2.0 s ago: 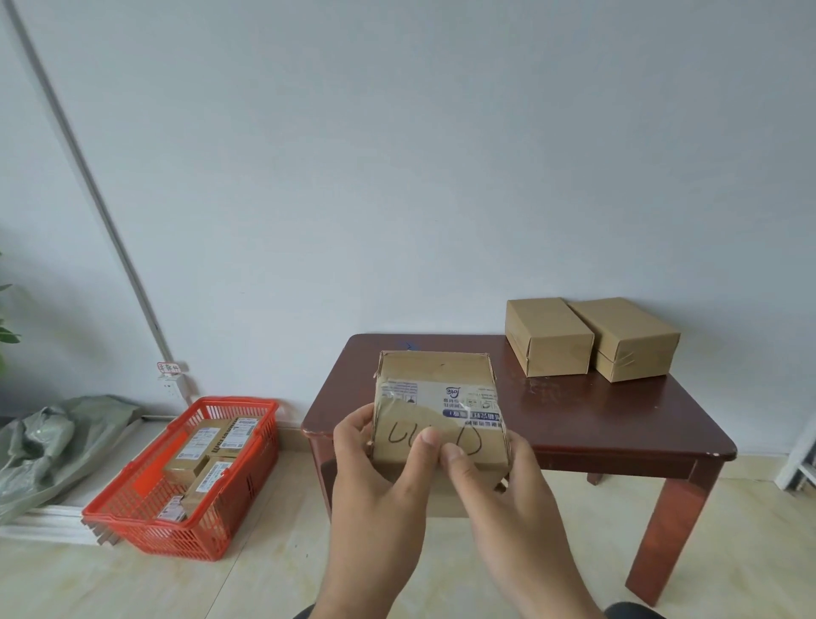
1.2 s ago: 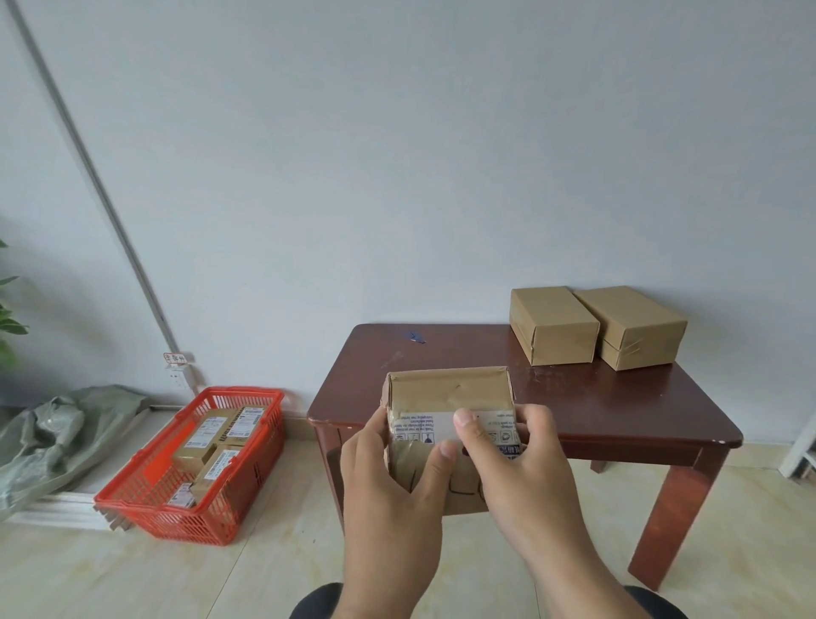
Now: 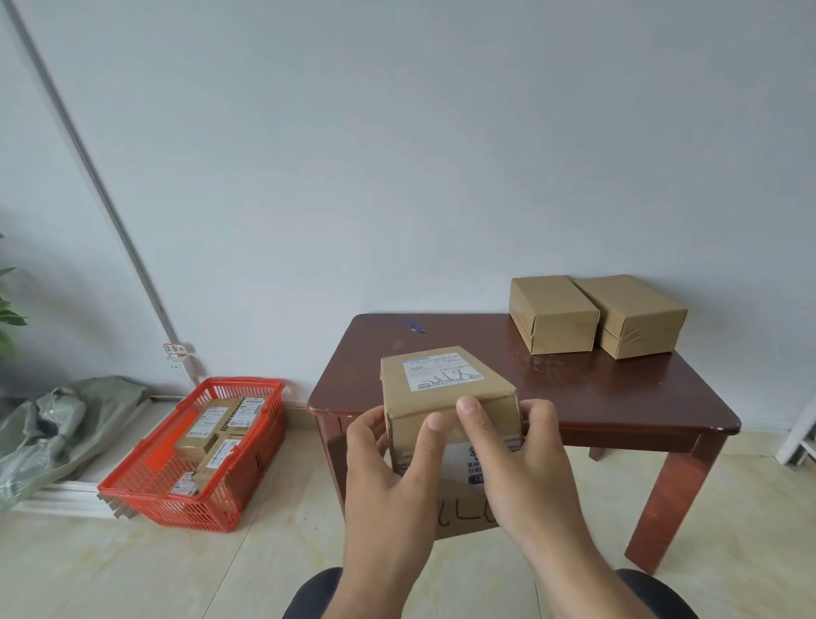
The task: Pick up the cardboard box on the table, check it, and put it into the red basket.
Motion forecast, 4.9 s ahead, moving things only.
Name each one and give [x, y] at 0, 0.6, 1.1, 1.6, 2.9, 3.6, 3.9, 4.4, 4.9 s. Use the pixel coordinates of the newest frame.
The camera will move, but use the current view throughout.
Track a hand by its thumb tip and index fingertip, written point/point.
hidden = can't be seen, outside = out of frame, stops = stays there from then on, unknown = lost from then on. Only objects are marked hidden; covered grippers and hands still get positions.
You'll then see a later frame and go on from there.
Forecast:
cardboard box with shipping label: [449, 428] [436, 410] [437, 409] [438, 424] [451, 471] [454, 488] [451, 470] [452, 407] [455, 389]
left hand: [441, 407]/[403, 399] [432, 425]/[396, 407] [436, 428]/[398, 410] [432, 437]/[395, 418] [437, 410]/[404, 415] [439, 408]/[427, 402] [439, 415]/[410, 401] [450, 411]/[410, 392] [446, 387]/[415, 372]
right hand: [466, 401]/[495, 415] [439, 446]/[470, 392] [444, 441]/[468, 413] [451, 432]/[481, 428] [460, 428]/[474, 428] [463, 414]/[476, 416] [456, 411]/[479, 419] [462, 392]/[484, 387] [461, 373]/[496, 372]

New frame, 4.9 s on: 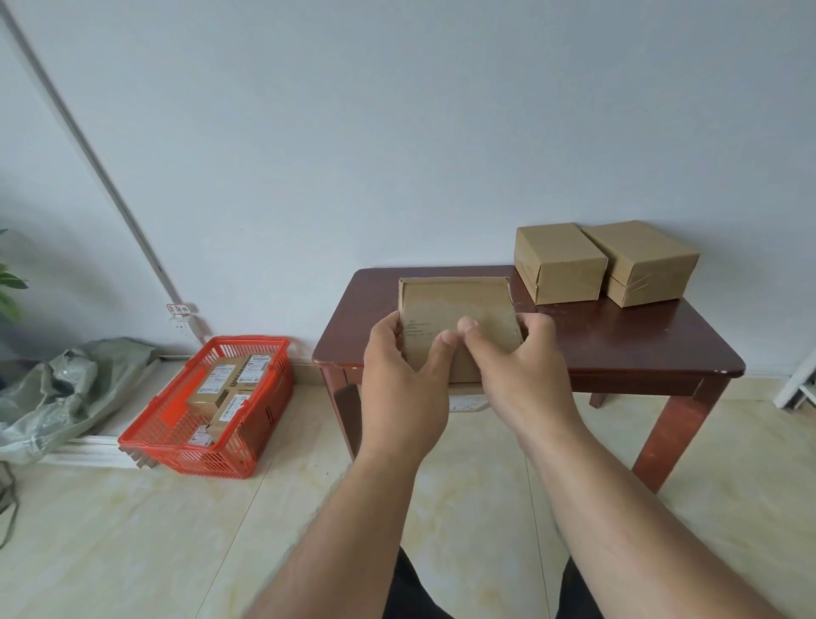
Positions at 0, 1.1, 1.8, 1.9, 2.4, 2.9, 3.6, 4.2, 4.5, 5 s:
cardboard box with shipping label: [458, 332] [463, 356] [458, 342] [455, 341] [458, 348] [457, 357] [457, 376] [451, 383] [460, 377] [449, 343]
left hand: [449, 329]/[417, 315] [461, 331]/[425, 316] [461, 349]/[424, 325] [449, 339]/[409, 327] [452, 341]/[412, 339] [455, 345]/[417, 333] [441, 314]/[414, 319] [428, 296]/[410, 306] [441, 322]/[418, 322] [450, 331]/[416, 319]
right hand: [465, 315]/[501, 315] [477, 307]/[507, 327] [471, 334]/[504, 337] [463, 348]/[499, 344] [464, 342]/[493, 336] [469, 336]/[505, 320] [459, 331]/[496, 332] [456, 321]/[492, 342] [475, 304]/[500, 328] [457, 332]/[482, 320]

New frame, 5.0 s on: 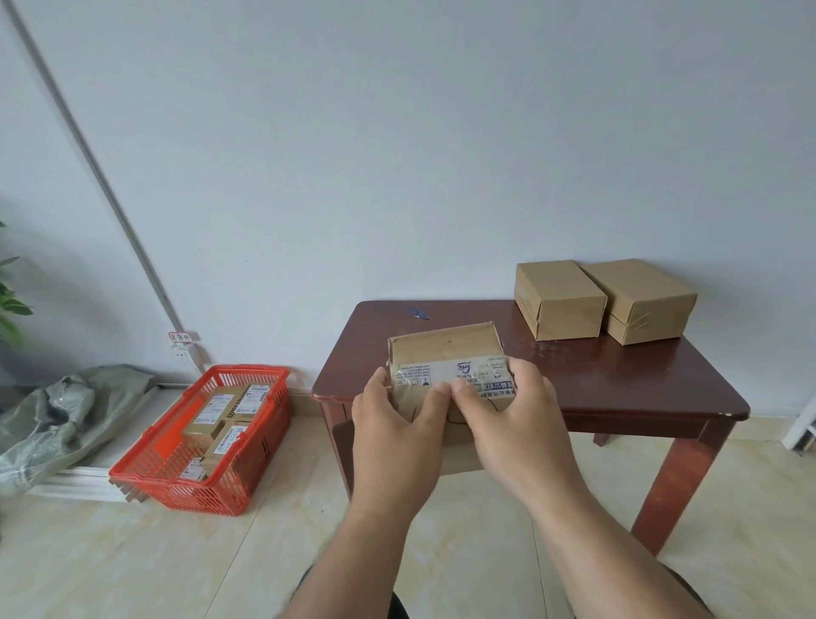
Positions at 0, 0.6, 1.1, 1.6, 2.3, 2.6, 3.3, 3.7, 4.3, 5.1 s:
cardboard box with shipping label: [450, 387] [448, 411] [438, 422] [383, 362] [360, 253] [359, 203] [267, 84] [122, 108] [154, 239] [157, 396]
left hand: [452, 376]/[418, 361] [437, 384]/[404, 391] [434, 401]/[395, 374] [384, 374]/[361, 368] [351, 271]/[345, 259] [347, 228]/[337, 218] [252, 127]/[251, 123] [109, 152]/[109, 131] [117, 263]/[125, 254] [130, 412]/[142, 398]
right hand: [458, 376]/[484, 363] [456, 383]/[498, 398] [463, 375]/[485, 394] [441, 374]/[456, 370] [395, 282]/[393, 268] [389, 241]/[391, 225] [304, 117]/[305, 117] [171, 147]/[176, 149] [168, 259]/[174, 256] [166, 413]/[171, 411]

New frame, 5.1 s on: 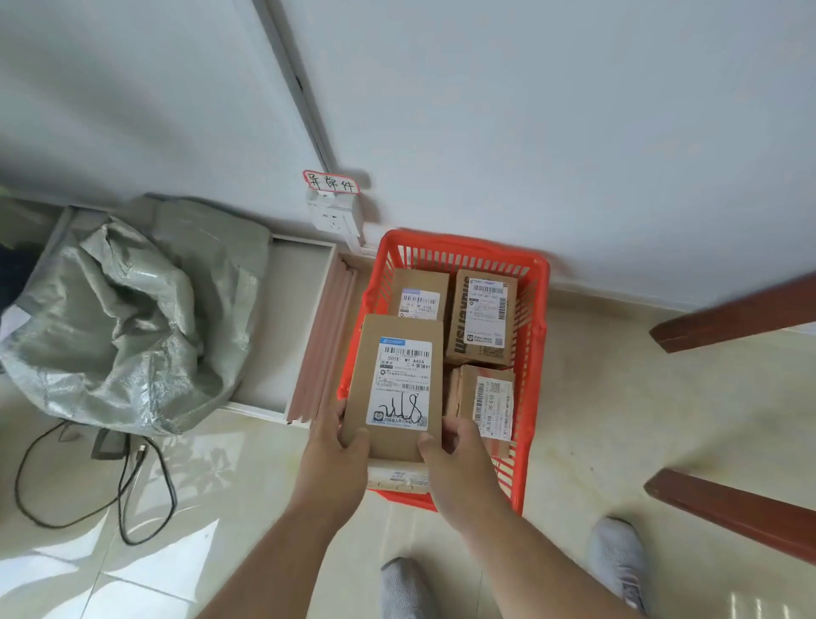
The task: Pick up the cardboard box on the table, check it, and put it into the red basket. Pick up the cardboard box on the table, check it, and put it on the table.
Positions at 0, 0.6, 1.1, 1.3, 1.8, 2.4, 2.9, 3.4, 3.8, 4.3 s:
cardboard box with shipping label: [396, 396] [417, 411] [415, 404] [416, 415] [429, 413] [430, 425] [426, 429] [421, 421] [402, 404] [402, 404]
left hand: [360, 435]/[368, 400] [375, 457]/[380, 423] [368, 439]/[372, 402] [372, 452]/[375, 413] [391, 447]/[388, 421] [391, 465]/[386, 427] [399, 464]/[373, 425] [420, 441]/[393, 402] outside/[705, 290] unknown
right hand: [427, 432]/[432, 421] [428, 449]/[430, 429] [435, 450]/[433, 420] [439, 464]/[437, 428] [451, 452]/[442, 428] [454, 464]/[449, 439] [452, 464]/[456, 439] [506, 450]/[504, 427] outside unknown

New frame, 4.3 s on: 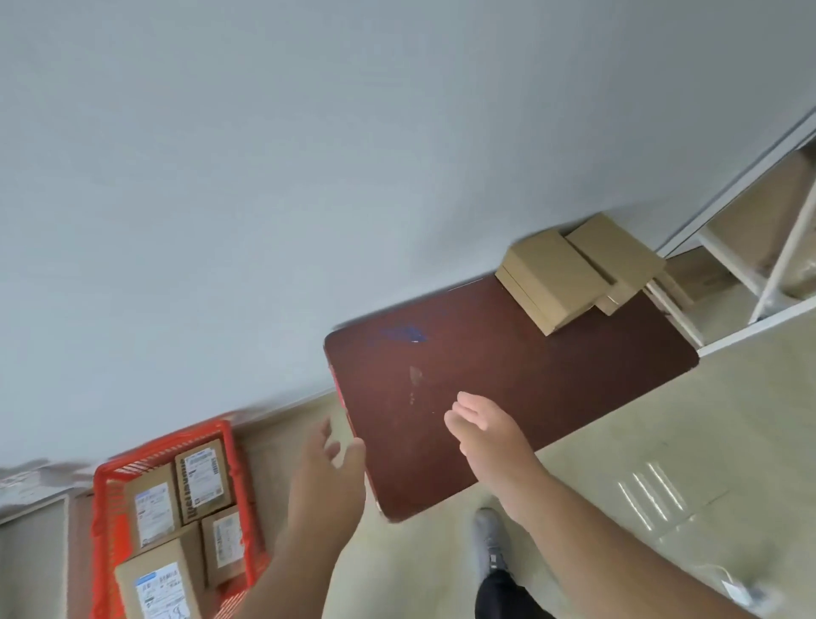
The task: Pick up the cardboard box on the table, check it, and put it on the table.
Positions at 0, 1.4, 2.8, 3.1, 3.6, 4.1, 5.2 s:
plain cardboard box: [552, 279] [552, 279] [552, 279] [551, 277] [535, 322] [538, 334] [515, 327]
left hand: [353, 438]/[324, 407] [536, 381]/[509, 362] [599, 355]/[567, 336] [589, 323]/[574, 310] [578, 377]/[554, 362] [580, 405]/[557, 397] [567, 398]/[524, 386]
right hand: [452, 413]/[457, 391] [597, 366]/[589, 350] [639, 322]/[635, 305] [604, 300]/[606, 295] [606, 355]/[602, 331] [604, 380]/[606, 368] [566, 394]/[568, 357]

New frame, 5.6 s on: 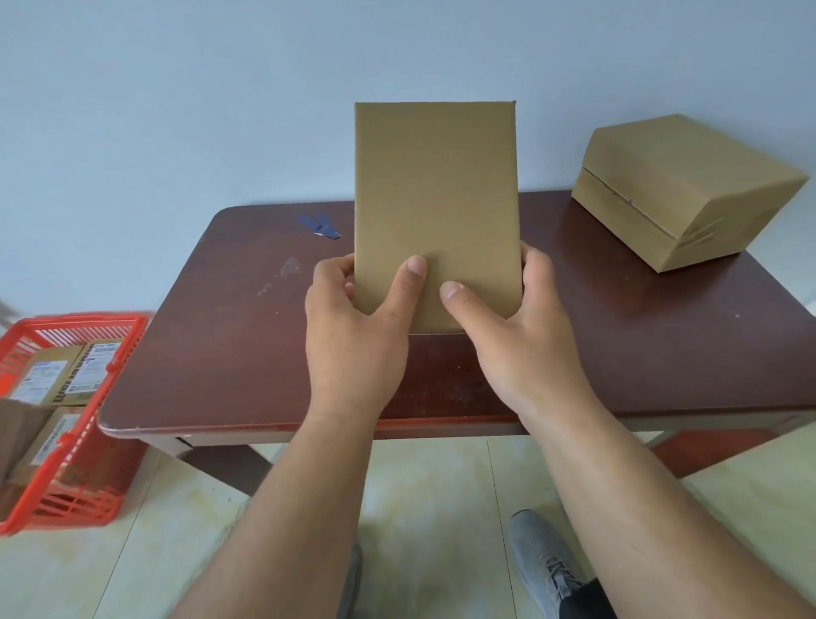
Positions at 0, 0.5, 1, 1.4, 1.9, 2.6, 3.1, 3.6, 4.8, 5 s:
plain cardboard box: [437, 217] [435, 219] [438, 226] [440, 243] [436, 253] [451, 240] [443, 314] hidden hidden hidden
left hand: [418, 258]/[374, 261] [434, 264]/[405, 255] [429, 263]/[380, 250] [416, 245]/[375, 241] [419, 240]/[367, 230] [435, 215]/[378, 230] [421, 235]/[316, 231] unknown
right hand: [451, 288]/[492, 247] [452, 277]/[501, 255] [447, 263]/[503, 260] [453, 253]/[490, 262] [450, 265]/[494, 272] [461, 209]/[510, 212] [469, 174]/[568, 226] unknown

